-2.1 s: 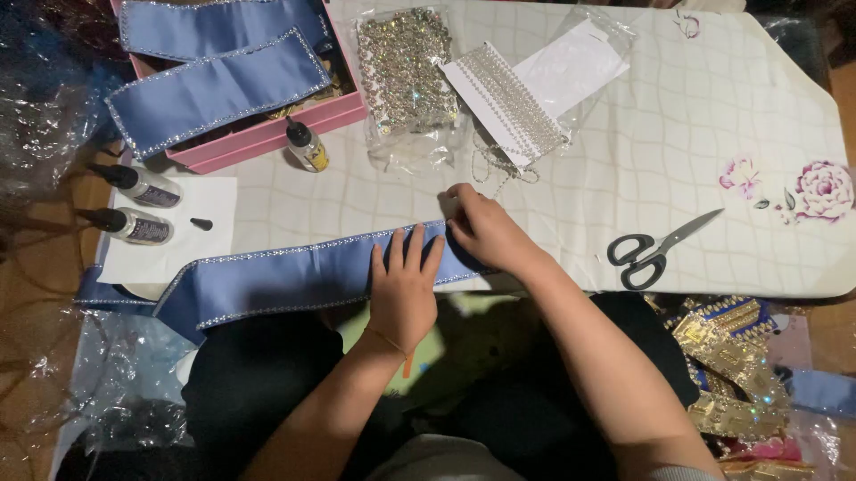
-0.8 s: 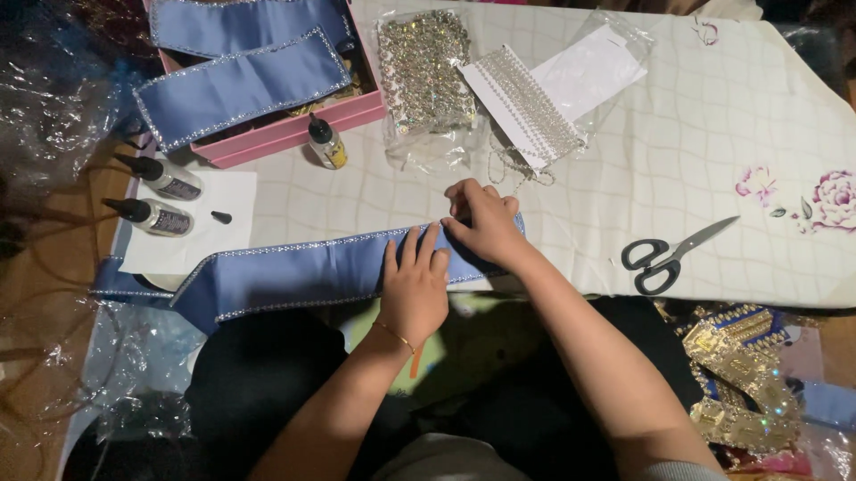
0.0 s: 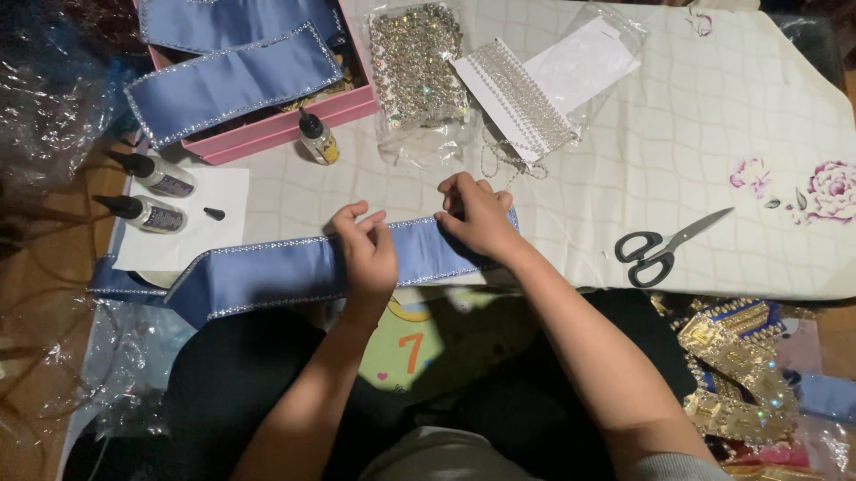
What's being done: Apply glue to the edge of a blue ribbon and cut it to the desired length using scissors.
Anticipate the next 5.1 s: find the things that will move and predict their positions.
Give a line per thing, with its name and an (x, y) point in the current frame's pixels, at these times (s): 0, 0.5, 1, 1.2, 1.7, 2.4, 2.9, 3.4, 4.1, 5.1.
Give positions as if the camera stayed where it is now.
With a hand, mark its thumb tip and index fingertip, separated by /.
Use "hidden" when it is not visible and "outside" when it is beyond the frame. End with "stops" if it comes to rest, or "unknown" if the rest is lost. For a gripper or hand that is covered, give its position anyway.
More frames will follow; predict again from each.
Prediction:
left hand: (380, 227)/(365, 211) (395, 222)/(403, 204) (407, 240)/(418, 226) (406, 243)/(416, 227) (419, 222)/(411, 212) (420, 222)/(412, 211) (413, 222)/(410, 212) (408, 222)/(399, 202) (376, 202)/(384, 191) (410, 265)/(412, 246)
right hand: (442, 218)/(444, 190) (440, 220)/(443, 191) (440, 220)/(442, 191) (439, 217)/(441, 190) (439, 217)/(443, 188) (435, 217)/(443, 188) (435, 220)/(443, 189) (437, 219)/(442, 189) (465, 185)/(462, 171) (433, 209)/(429, 198)

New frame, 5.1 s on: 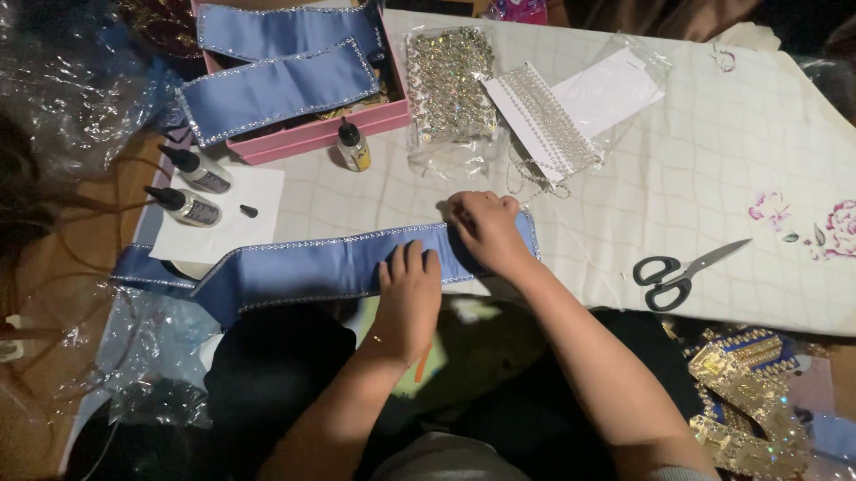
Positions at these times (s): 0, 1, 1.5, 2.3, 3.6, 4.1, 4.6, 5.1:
glue bottle with yellow label: (353, 147) (353, 147) (377, 143) (540, 194) (532, 195) (531, 190) (541, 189) (524, 191)
left hand: (429, 272)/(431, 253) (392, 176)/(342, 140) (387, 157)/(313, 111) (470, 224)/(475, 208) (450, 188)/(459, 184) (442, 253)/(422, 213) (454, 245)/(451, 211) (442, 239)/(451, 205)
right hand: (455, 219)/(451, 209) (485, 196)/(491, 199) (476, 204)/(480, 209) (562, 186)/(538, 196) (552, 186)/(527, 203) (551, 184)/(529, 199) (566, 175)/(541, 191) (546, 176)/(523, 188)

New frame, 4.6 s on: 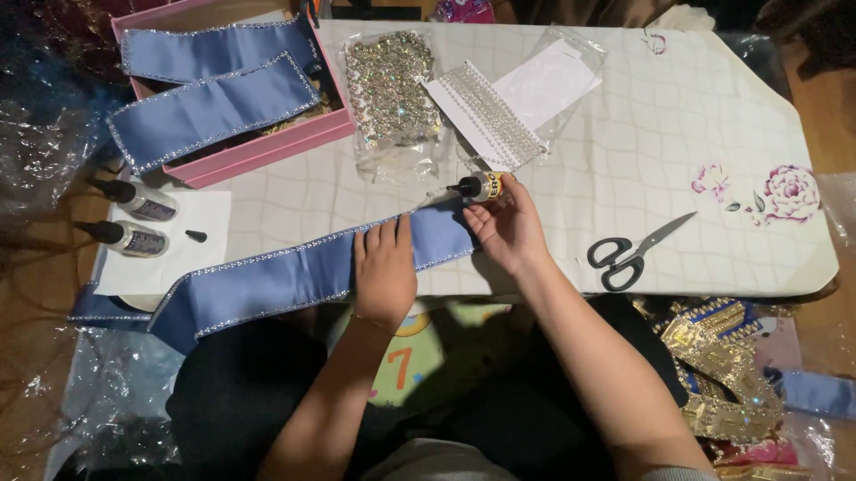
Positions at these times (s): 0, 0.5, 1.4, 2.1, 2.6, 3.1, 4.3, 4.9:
glue bottle with yellow label: (480, 187) (465, 191) (465, 196) (452, 182) (433, 186) (430, 189) (436, 181) (437, 180)
left hand: (410, 251)/(403, 217) (397, 246)/(402, 211) (406, 224)/(405, 222) (409, 223)/(407, 222) (403, 225)/(398, 227) (403, 226)/(398, 229) (428, 202)/(420, 162) (434, 200)/(433, 156)
right hand: (507, 170)/(487, 188) (489, 172)/(470, 187) (486, 174)/(478, 190) (449, 177)/(460, 155) (413, 193)/(432, 163) (408, 197)/(427, 166) (415, 193)/(435, 164) (414, 191)/(435, 163)

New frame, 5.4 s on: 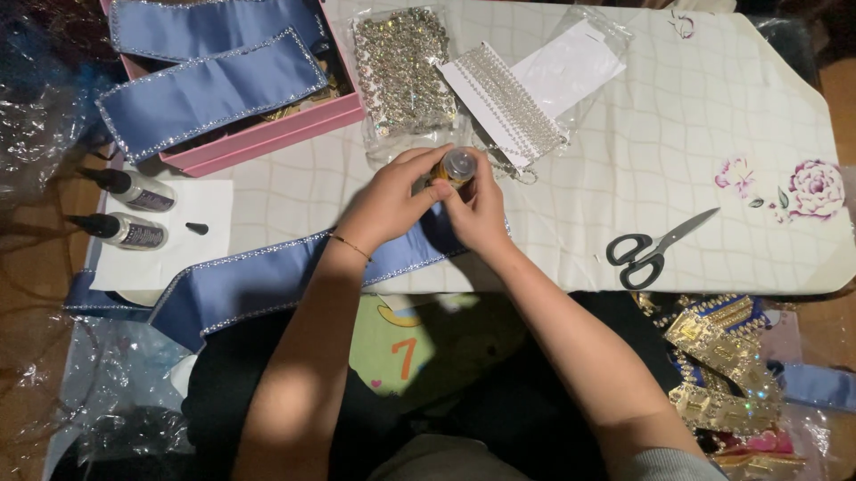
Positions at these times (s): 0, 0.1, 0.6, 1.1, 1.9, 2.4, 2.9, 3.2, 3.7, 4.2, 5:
glue bottle with yellow label: (455, 170) (454, 169) (459, 166) (466, 163) (473, 158) (460, 161) (448, 161) (450, 160) (456, 157) (473, 151) (496, 179)
left hand: (452, 191)/(451, 148) (454, 190)/(452, 146) (457, 188)/(456, 144) (463, 182)/(463, 140) (471, 178)/(472, 135) (456, 181)/(458, 138) (443, 179)/(446, 140) (445, 177)/(447, 138) (451, 177)/(453, 136) (425, 156)/(433, 133) (442, 311)/(433, 263)
right hand: (431, 179)/(453, 150) (430, 179)/(454, 149) (433, 177)/(459, 147) (439, 173)/(466, 144) (446, 169)/(473, 140) (434, 172)/(459, 143) (422, 173)/(447, 142) (423, 171)/(447, 140) (426, 169)/(452, 139) (477, 142)/(494, 126) (523, 155)/(512, 161)

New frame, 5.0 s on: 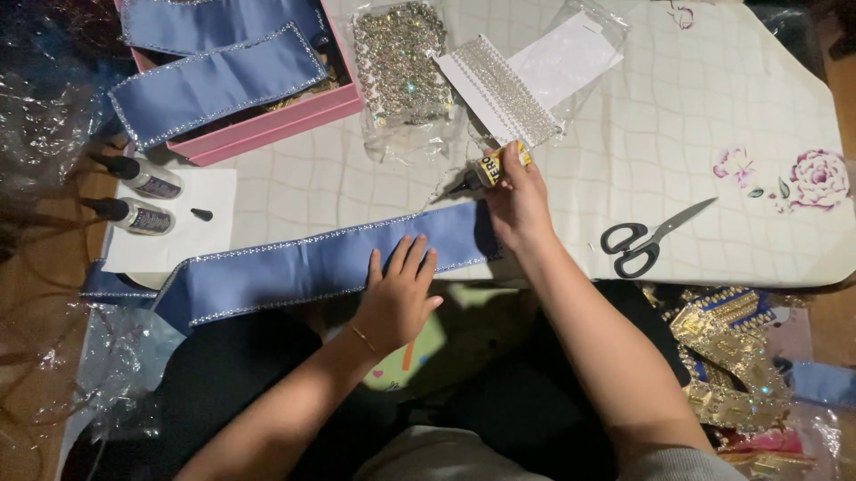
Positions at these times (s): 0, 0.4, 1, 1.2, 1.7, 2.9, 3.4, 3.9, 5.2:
glue bottle with yellow label: (492, 170) (488, 185) (491, 165) (491, 158) (472, 158) (454, 159) (456, 155) (458, 158) (471, 154)
left hand: (439, 299)/(432, 251) (435, 297)/(435, 255) (414, 192)/(416, 186) (420, 221)/(409, 197) (433, 163)/(434, 153) (454, 191)/(464, 131) (455, 188)/(467, 129) (457, 188)/(468, 129) (471, 183)/(484, 127)
right hand: (518, 145)/(508, 152) (502, 164)/(506, 164) (494, 154)/(512, 138) (490, 147)/(510, 132) (459, 162)/(481, 132) (435, 174)/(454, 141) (432, 171)/(455, 138) (436, 170)/(456, 139) (447, 164)/(471, 135)

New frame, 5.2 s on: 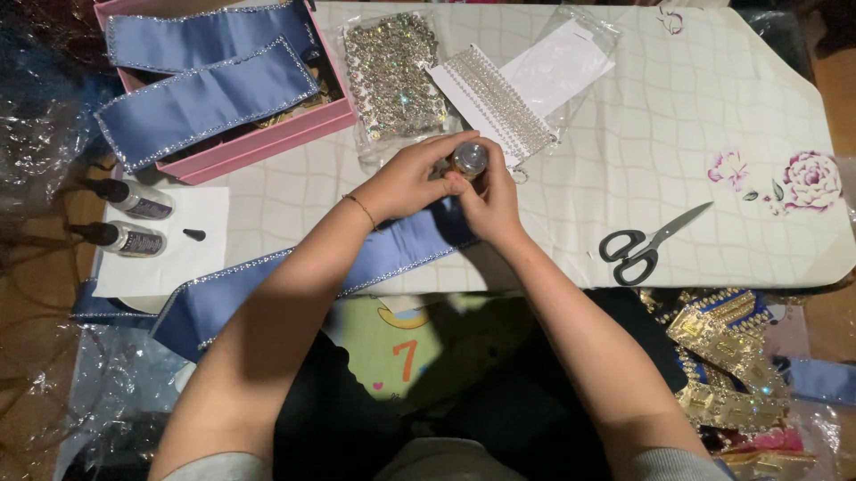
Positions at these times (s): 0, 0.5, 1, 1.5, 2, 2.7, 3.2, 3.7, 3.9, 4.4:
glue bottle with yellow label: (465, 162) (485, 158) (496, 165) (484, 194) (456, 192) (450, 190) (461, 188) (473, 182) (482, 179) (481, 181)
left hand: (466, 191)/(477, 134) (465, 197)/(456, 131) (428, 293)/(413, 244) (410, 317)/(410, 266) (420, 285)/(413, 270) (418, 284)/(412, 266) (417, 284)/(413, 267) (420, 276)/(416, 255) (424, 279)/(442, 240) (439, 263)/(450, 241)
right hand: (441, 173)/(464, 142) (480, 151)/(498, 131) (519, 147)/(512, 142) (499, 177)/(501, 172) (449, 193)/(466, 169) (439, 194)/(456, 167) (452, 190)/(470, 166) (472, 178)/(488, 159) (488, 172)/(502, 155) (471, 180)/(491, 159)

